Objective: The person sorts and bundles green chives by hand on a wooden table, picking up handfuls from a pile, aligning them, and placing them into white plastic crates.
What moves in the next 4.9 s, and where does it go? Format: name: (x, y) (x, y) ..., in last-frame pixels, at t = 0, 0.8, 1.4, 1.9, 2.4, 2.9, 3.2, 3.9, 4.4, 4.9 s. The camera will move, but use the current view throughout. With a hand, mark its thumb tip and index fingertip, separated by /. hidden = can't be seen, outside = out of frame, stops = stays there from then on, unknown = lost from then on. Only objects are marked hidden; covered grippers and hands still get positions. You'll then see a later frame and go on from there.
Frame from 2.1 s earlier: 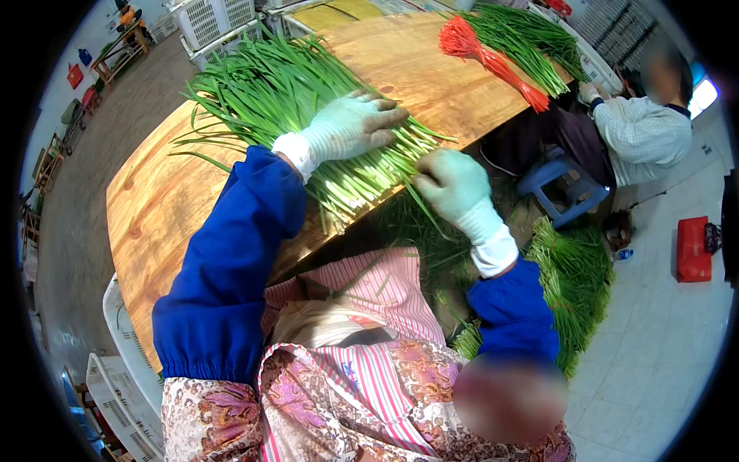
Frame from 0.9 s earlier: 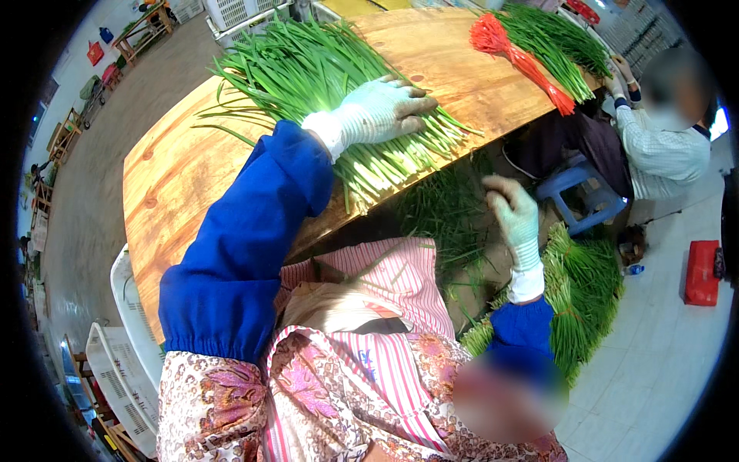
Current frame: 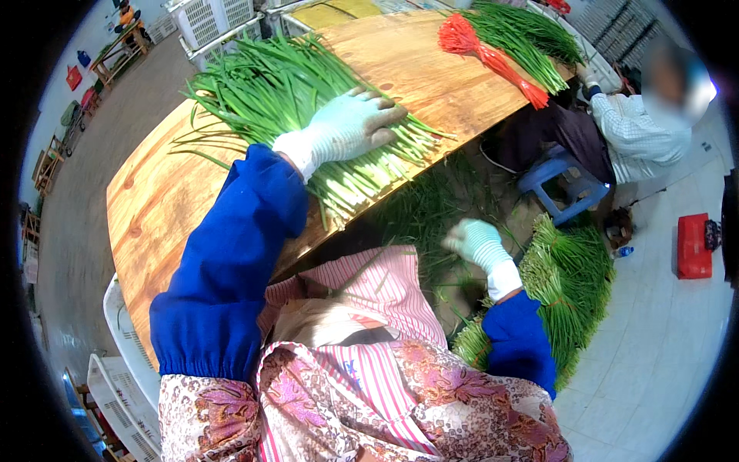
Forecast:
bunch of green chives: (306, 119) (311, 102) (291, 123) (285, 119) (287, 117) (280, 112) (301, 109) (300, 121) stops
bundle of red plastic ties: (487, 55) (487, 55) (487, 55) (487, 55) (487, 55) (487, 55) (487, 55) (484, 60) (379, 18) (337, 33)
left hand: (391, 136)/(401, 109) (399, 141)/(395, 123) (252, 209)/(259, 201) (295, 214)/(298, 186) (320, 222)/(316, 195) (329, 147)/(332, 125) (337, 155)/(340, 128) (284, 164)/(287, 126) (295, 56)/(307, 65) (277, 81)/(285, 85)
right hand: (450, 241)/(456, 234) (448, 210)/(453, 204) (480, 142)/(475, 127) (344, 156)/(337, 144) (316, 166)/(323, 149) (340, 138)/(342, 134) (411, 233)/(400, 226) (493, 82)/(505, 71) (434, 73)/(436, 53) (419, 80)/(418, 55)

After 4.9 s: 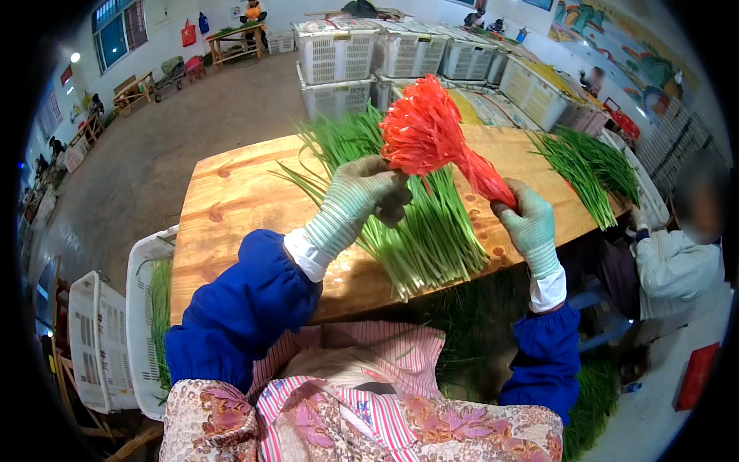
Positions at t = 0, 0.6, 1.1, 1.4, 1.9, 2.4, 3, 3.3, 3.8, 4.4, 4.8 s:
bunch of green chives: (404, 214) (404, 214) (404, 214) (404, 214) (412, 221) (463, 189) (409, 122) (242, 145) (246, 214) (243, 225) (243, 225)
bundle of red plastic ties: (456, 152) (534, 198) (508, 176) (521, 200) stops
single red plastic tie: hidden (291, 223) (279, 242) stops
left hand: (404, 172)/(404, 175) (218, 218)/(220, 215) (179, 242)/(175, 224) (281, 240)/(285, 233) (436, 225)/(439, 232) (466, 252)/(465, 187) (406, 180)/(403, 137) (237, 96)/(265, 112) (251, 208)/(237, 196) (200, 236)/(202, 223) (195, 254)/(192, 236)
right hand: (498, 204)/(504, 183) (549, 224)/(560, 211) (507, 187)/(512, 173) (474, 172)/(477, 180) (431, 215)/(424, 221) (466, 224)/(482, 174) (405, 146)/(404, 129) (255, 88)/(257, 93) (251, 197)/(269, 189) (553, 230)/(565, 218) (453, 187)/(452, 164)

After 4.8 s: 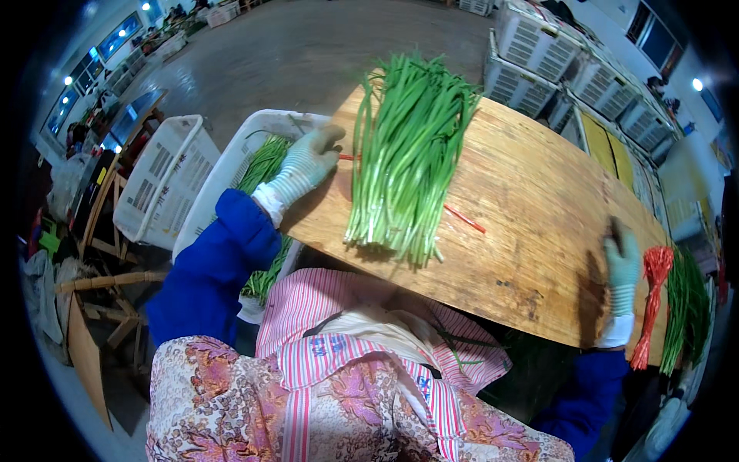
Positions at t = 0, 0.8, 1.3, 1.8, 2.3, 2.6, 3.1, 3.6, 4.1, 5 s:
left hand: (336, 155)/(341, 135) (346, 136)/(349, 118) (393, 137)/(383, 117) (351, 121)/(343, 105) (322, 132)/(322, 120) (307, 145)/(306, 131) (327, 143)/(333, 129) (221, 235)/(219, 232) (266, 276)/(261, 275) (267, 283)/(264, 281)
right hand: (604, 246)/(614, 225) (512, 174)/(515, 160) (400, 178)/(428, 157) (485, 203)/(491, 198) (512, 207)/(515, 198) (498, 209)/(502, 195) (439, 191)/(454, 169) (458, 342)/(444, 341) (415, 287)/(410, 287) (422, 300)/(422, 299)

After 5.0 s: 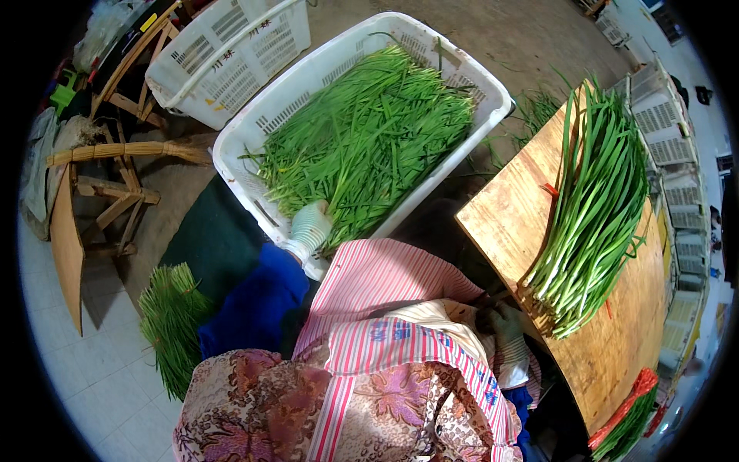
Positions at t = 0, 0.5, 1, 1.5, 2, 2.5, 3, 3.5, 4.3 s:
bunch of green chives: hidden hidden (368, 200) (372, 201) (370, 199) (360, 189) (366, 176) (382, 222) hidden
left hand: (330, 217)/(324, 212) (354, 240)/(336, 231) (348, 217)/(348, 222) (363, 230)/(357, 234) (367, 238)/(371, 243) (330, 199)/(334, 207) (376, 202)/(387, 217) (404, 299)/(419, 302) outside/(622, 456)
right hand: (489, 312)/(486, 308) (484, 309)/(480, 302) (481, 311)/(476, 303) (482, 312)/(480, 305) (482, 306)/(478, 301) (432, 228)/(423, 224) (391, 188)/(364, 205) (392, 274)/(407, 225) (647, 437)/(666, 424)

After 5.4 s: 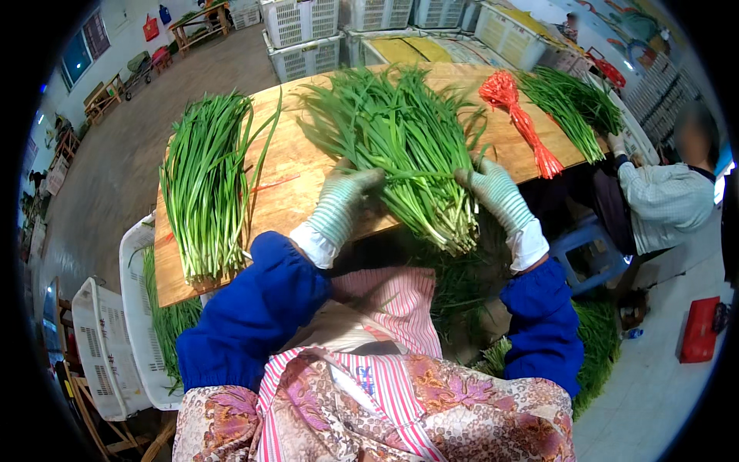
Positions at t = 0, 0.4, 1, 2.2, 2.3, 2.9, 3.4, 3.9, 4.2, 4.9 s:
bunch of green chives: (404, 156) (407, 153) (411, 159) (404, 162) (404, 162) (434, 182) (482, 43) (434, 83) (510, 126) (642, 223)
left hand: (379, 168)/(372, 158) (382, 166)/(374, 150) (398, 168)/(380, 129) (302, 194)/(297, 190) (294, 189)/(293, 196) (433, 135)/(436, 137) outside (455, 40)/(468, 6) (558, 83)/(551, 38) (527, 258)/(541, 222)
right hand: (455, 168)/(464, 156) (462, 170)/(470, 146) (450, 165)/(457, 143) (494, 100)/(495, 108) (495, 99)/(499, 112) (433, 114)/(418, 128) outside outside (554, 24)/(549, 27) (705, 208)/(701, 192)

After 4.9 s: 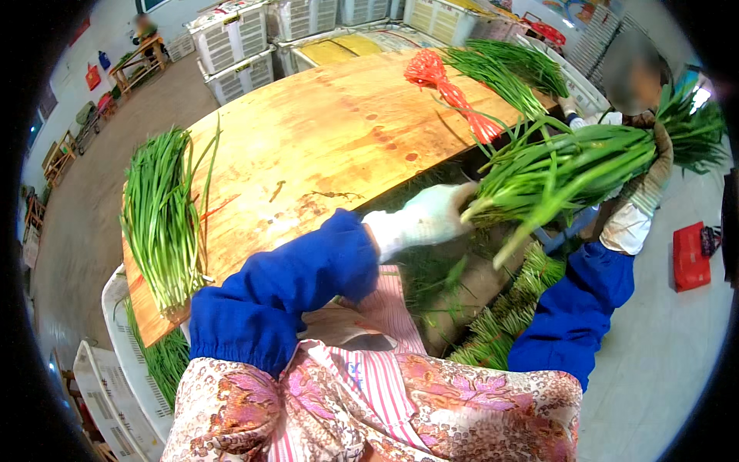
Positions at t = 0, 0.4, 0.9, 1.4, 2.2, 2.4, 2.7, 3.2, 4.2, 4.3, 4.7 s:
bunch of green chives: (583, 162) (590, 201) (575, 223) (585, 227) (566, 199) (552, 203) (560, 203) (555, 200) (550, 205) stops
left hand: (472, 224)/(479, 187) (431, 197)/(426, 178) (480, 155)/(490, 157) (418, 203)/(411, 193) (386, 286)/(388, 283) (389, 273)/(393, 253) (326, 198)/(316, 167) (451, 231)/(454, 214) (301, 191)/(291, 163) (377, 206)/(370, 176) (445, 226)/(434, 221)
right hand: (655, 132)/(647, 117) (664, 205)/(661, 170) (668, 204)/(663, 157) (654, 220)/(652, 183) (633, 179)/(630, 160) (622, 172)/(613, 152) (629, 174)/(622, 146) (618, 161)/(608, 141) (627, 174)/(618, 147) (624, 172)/(616, 147) (615, 162)/(601, 145)

